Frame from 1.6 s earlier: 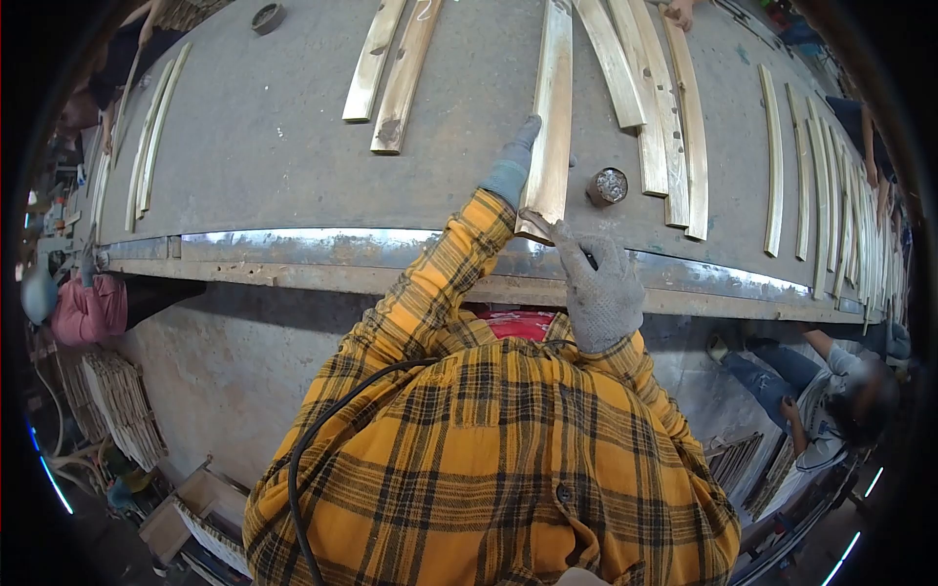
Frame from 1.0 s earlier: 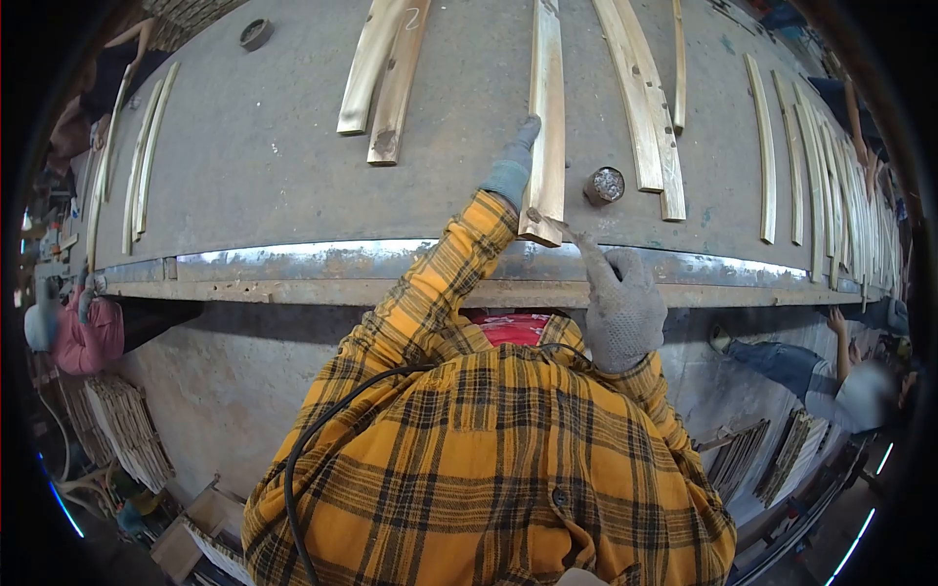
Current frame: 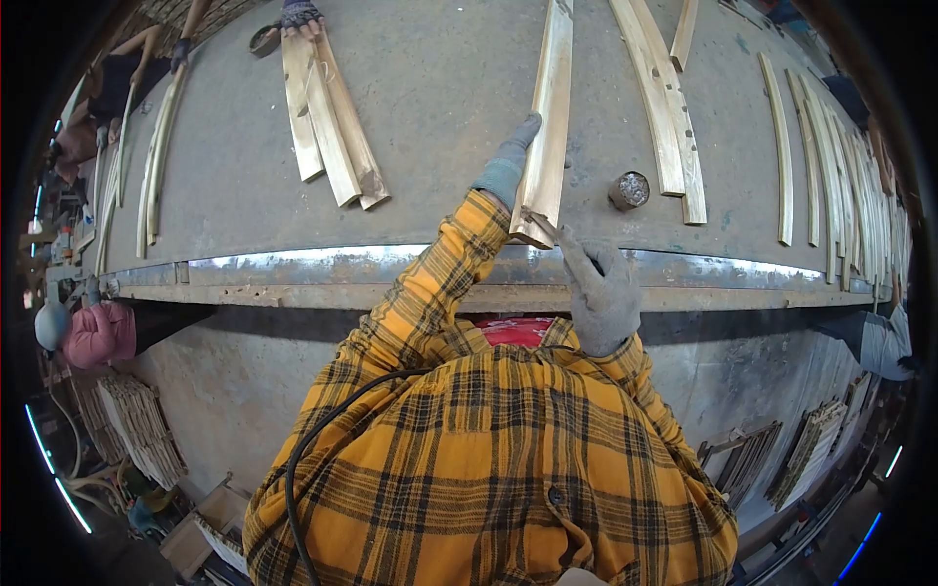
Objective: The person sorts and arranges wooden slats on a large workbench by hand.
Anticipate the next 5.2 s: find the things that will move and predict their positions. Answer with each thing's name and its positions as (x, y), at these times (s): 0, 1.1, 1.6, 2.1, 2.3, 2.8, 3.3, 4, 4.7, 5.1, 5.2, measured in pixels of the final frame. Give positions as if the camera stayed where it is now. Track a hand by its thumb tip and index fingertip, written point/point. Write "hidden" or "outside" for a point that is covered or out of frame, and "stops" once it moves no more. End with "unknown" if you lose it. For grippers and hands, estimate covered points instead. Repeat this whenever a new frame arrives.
wooden slat with putty-patched ends: (551, 105) (564, 107) (564, 113) (566, 113) (567, 113) (573, 112) (577, 115) (580, 121) stops
narrow putty knife: (550, 229) (551, 223) (560, 222) (552, 231) (563, 249) (557, 234) (565, 222) (580, 245) (549, 250) (560, 237) (563, 232)
left hand: (537, 118)/(551, 151) (547, 114)/(562, 148) (561, 128)/(554, 137) (547, 123)/(559, 157) (547, 120)/(561, 155) (555, 123)/(565, 157) (559, 124)/(568, 157) (568, 134)/(566, 164) (563, 129)/(574, 163) (576, 138)/(569, 164) (577, 138)/(569, 162)
right hand: (580, 273)/(567, 240) (582, 266)/(568, 229) (603, 261)/(582, 227) (572, 266)/(564, 235) (574, 271)/(566, 240) (573, 274)/(569, 237) (591, 257)/(578, 224) (591, 274)/(576, 243) (568, 283)/(561, 248) (592, 271)/(581, 241) (600, 265)/(583, 234)

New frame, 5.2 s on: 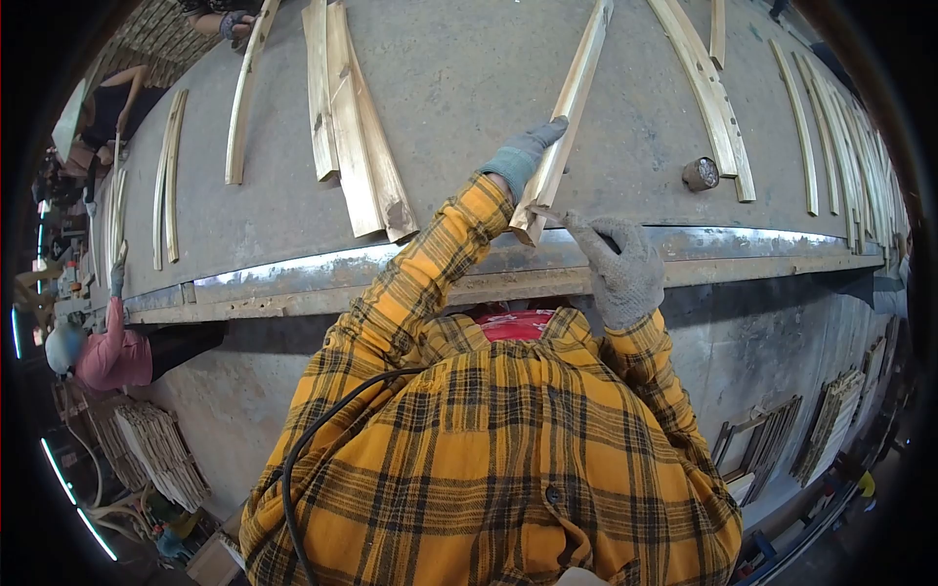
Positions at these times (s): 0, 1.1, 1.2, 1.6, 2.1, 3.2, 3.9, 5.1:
wooden slat with putty-patched ends: (572, 105) (578, 113) (578, 112) (584, 109) (593, 109) (534, 272) (339, 301) (339, 301)
narrow putty knife: (557, 217) (559, 224) (551, 226) (570, 205) (585, 227) hidden hidden (747, 136)
plain curved wooden slat: (699, 78) (699, 78) (699, 78) (699, 78) (699, 78) (699, 78) (699, 78) outside
wooden slat with a row of dark spots: (724, 97) (724, 97) (724, 97) (724, 97) (724, 97) (724, 97) (724, 97) (689, 37)
left hand: (564, 121)/(559, 147) (556, 122)/(567, 159) (556, 120)/(568, 156) (562, 112)/(576, 147) (571, 116)/(583, 152) (390, 272)/(405, 252) (460, 175)/(453, 149) (649, 108)/(609, 57)
right hand: (599, 247)/(577, 216) (571, 258)/(568, 231) (570, 258)/(568, 232) (595, 247)/(584, 209) (583, 259)/(577, 224) (594, 276)/(579, 225) (617, 234)/(621, 189) (725, 146)/(714, 140)

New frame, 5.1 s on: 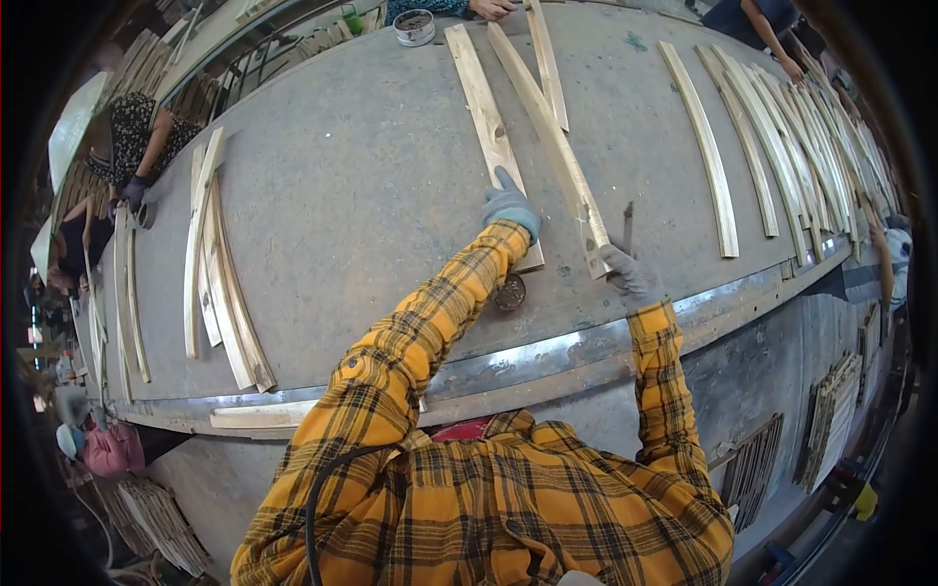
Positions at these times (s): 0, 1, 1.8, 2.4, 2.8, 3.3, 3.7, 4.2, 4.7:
narrow putty knife: (627, 231) (350, 293) (296, 321) (376, 342) (480, 350) (457, 271) (440, 268) (445, 269) (443, 281)
plain curved wooden slat: (492, 135) (250, 300) (275, 326) (363, 255) (439, 232) (370, 377) (377, 366) (374, 360) (371, 359)
wooden slat with a row of dark spots: (557, 144) (360, 188) stops
left hand: (533, 218)/(491, 173) (281, 391)/(255, 347) (271, 431)/(266, 393) (322, 402)/(306, 363) (411, 294)/(391, 255) (367, 410)/(362, 352) (366, 421)/(368, 367) (362, 419)/(364, 366) (358, 415)/(361, 362)
right hand: (599, 254)/(595, 242) (347, 308)/(360, 276) (287, 340)/(295, 342) (350, 377)/(370, 328) (435, 384)/(452, 336) (449, 275)/(437, 245) (455, 286)/(448, 272) (467, 289)/(458, 277) (466, 296)/(455, 285)

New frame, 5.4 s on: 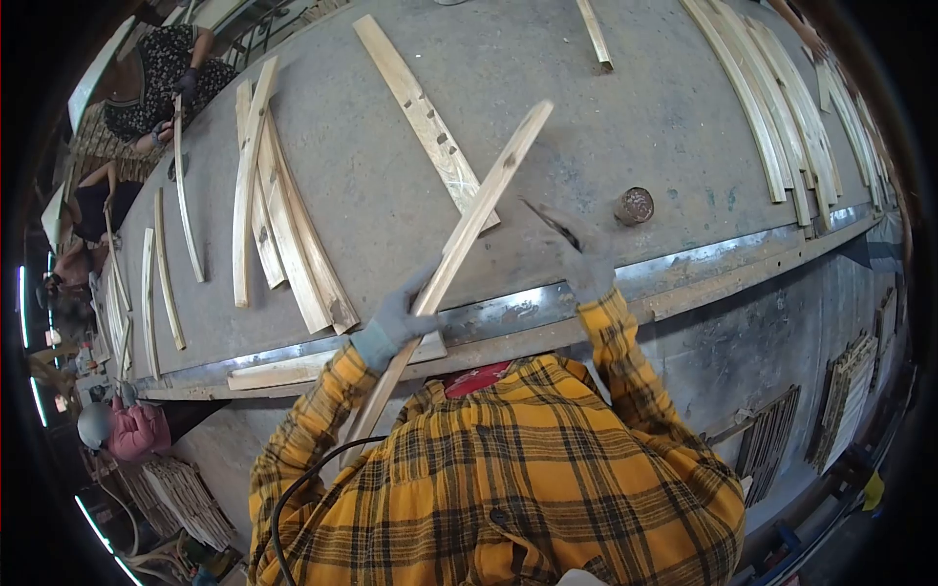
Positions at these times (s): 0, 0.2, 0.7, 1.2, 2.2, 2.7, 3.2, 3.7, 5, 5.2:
narrow putty knife: (554, 224) (543, 269) (750, 141) (610, 189) (393, 235) (449, 197) (466, 202) (393, 222) (606, 239) (577, 175)
plain curved wooden slat: (446, 271) (511, 182) (684, 97) (684, 97) (684, 97) (684, 97) (684, 97) (684, 97) hidden hidden
wooden slat with a row of dark spots: (425, 120) (425, 120) (432, 123) (414, 116) (377, 192) (373, 199) (376, 204) (371, 211) (610, 171) (591, 172)
left hand: (448, 318)/(440, 255) (550, 208)/(504, 136) (516, 220)/(462, 175) (444, 240)/(384, 200) (330, 352)/(307, 307) (339, 340)/(334, 308) (310, 317)/(346, 308) (304, 336)/(338, 325) (335, 227)/(330, 205) (523, 294)/(511, 232)
right hand: (544, 240)/(542, 209) (521, 289)/(542, 244) (724, 156)/(738, 144) (603, 214)/(615, 177) (407, 245)/(397, 228) (466, 203)/(453, 188) (482, 192)/(476, 191) (379, 234)/(381, 229) (611, 251)/(629, 241) (567, 201)/(591, 201)

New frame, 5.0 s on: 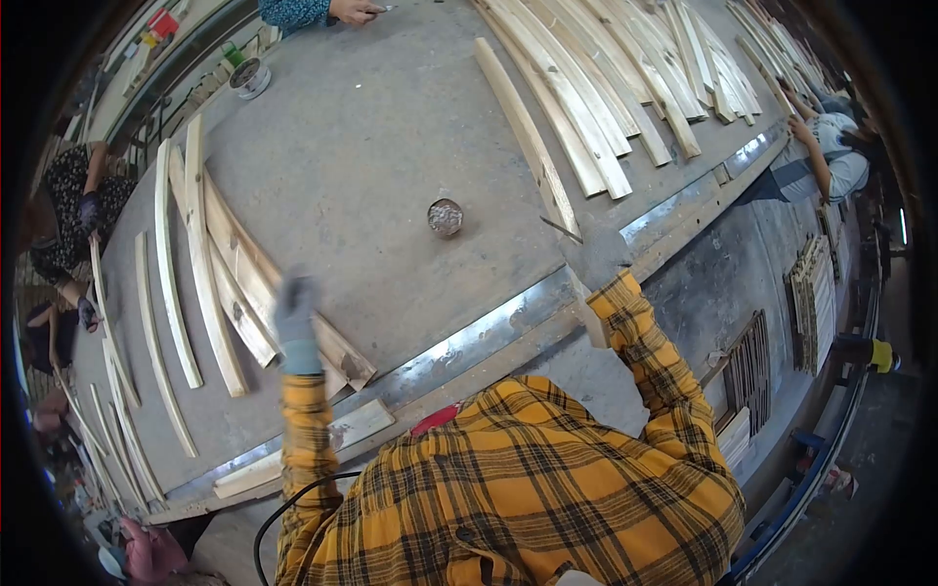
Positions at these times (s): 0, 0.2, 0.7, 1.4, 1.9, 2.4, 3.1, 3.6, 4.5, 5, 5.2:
narrow putty knife: (563, 231) (530, 184) (386, 246) (359, 281) (367, 283) (371, 281) (381, 243) (385, 244) (361, 315) (378, 323) (368, 326)
wooden slat with a row of dark spots: (542, 173) (522, 182) (334, 275) (334, 297) (341, 296) (352, 290) (350, 282) (355, 282) stops
left hand: (317, 287)/(304, 268) (516, 297)/(484, 249) (357, 380)/(354, 353) (352, 401)/(362, 387) (361, 398)/(363, 382) (371, 400)/(351, 360) (362, 404)/(363, 386) (365, 403)/(349, 362) (369, 390)/(352, 348) (378, 383)/(359, 343) (375, 376)/(359, 336)
right hand: (571, 240)/(582, 227) (527, 208)/(545, 203) (383, 254)/(373, 229) (383, 291)/(363, 283) (396, 294)/(378, 286) (401, 282)/(375, 277) (403, 258)/(391, 249) (408, 258)/(397, 251) (396, 330)/(365, 312) (408, 336)/(379, 319) (404, 339)/(373, 323)

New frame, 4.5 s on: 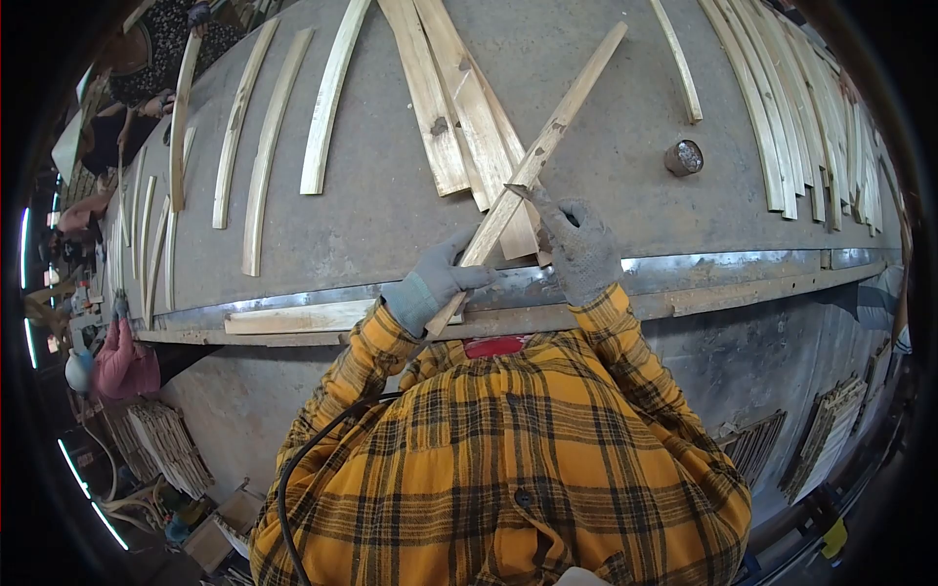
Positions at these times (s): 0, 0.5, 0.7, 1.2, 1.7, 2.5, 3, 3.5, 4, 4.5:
narrow putty knife: (528, 195) (538, 212) (526, 210) (518, 227) (526, 246) (635, 190) (673, 161) (697, 143) (647, 137) (556, 169)
wooden slat with a row of dark spots: (528, 173) (536, 173) (531, 170) (524, 174) (546, 165) (655, 133) (802, 90) hidden hidden hidden
wooden slat with a dark knot near one end: (425, 95) (425, 95) (425, 95) (425, 95) (425, 95) (425, 95) (425, 95) (471, 45) (448, 143) (401, 222)
left hand: (496, 274)/(486, 227) (506, 272)/(492, 226) (506, 264)/(497, 219) (509, 266)/(501, 213) (516, 272)/(523, 218) (587, 297)/(565, 220) (576, 196)/(544, 152) (514, 163)/(451, 124) (480, 254)/(459, 229) (450, 331)/(444, 305)
right hand: (552, 228)/(539, 193) (560, 240)/(545, 208) (553, 241)/(536, 209) (550, 251)/(535, 220) (551, 279)/(537, 253) (627, 196)/(627, 180) (792, 151)/(811, 141) (692, 166)/(706, 129) (641, 163)/(656, 123) (588, 190)/(573, 168)

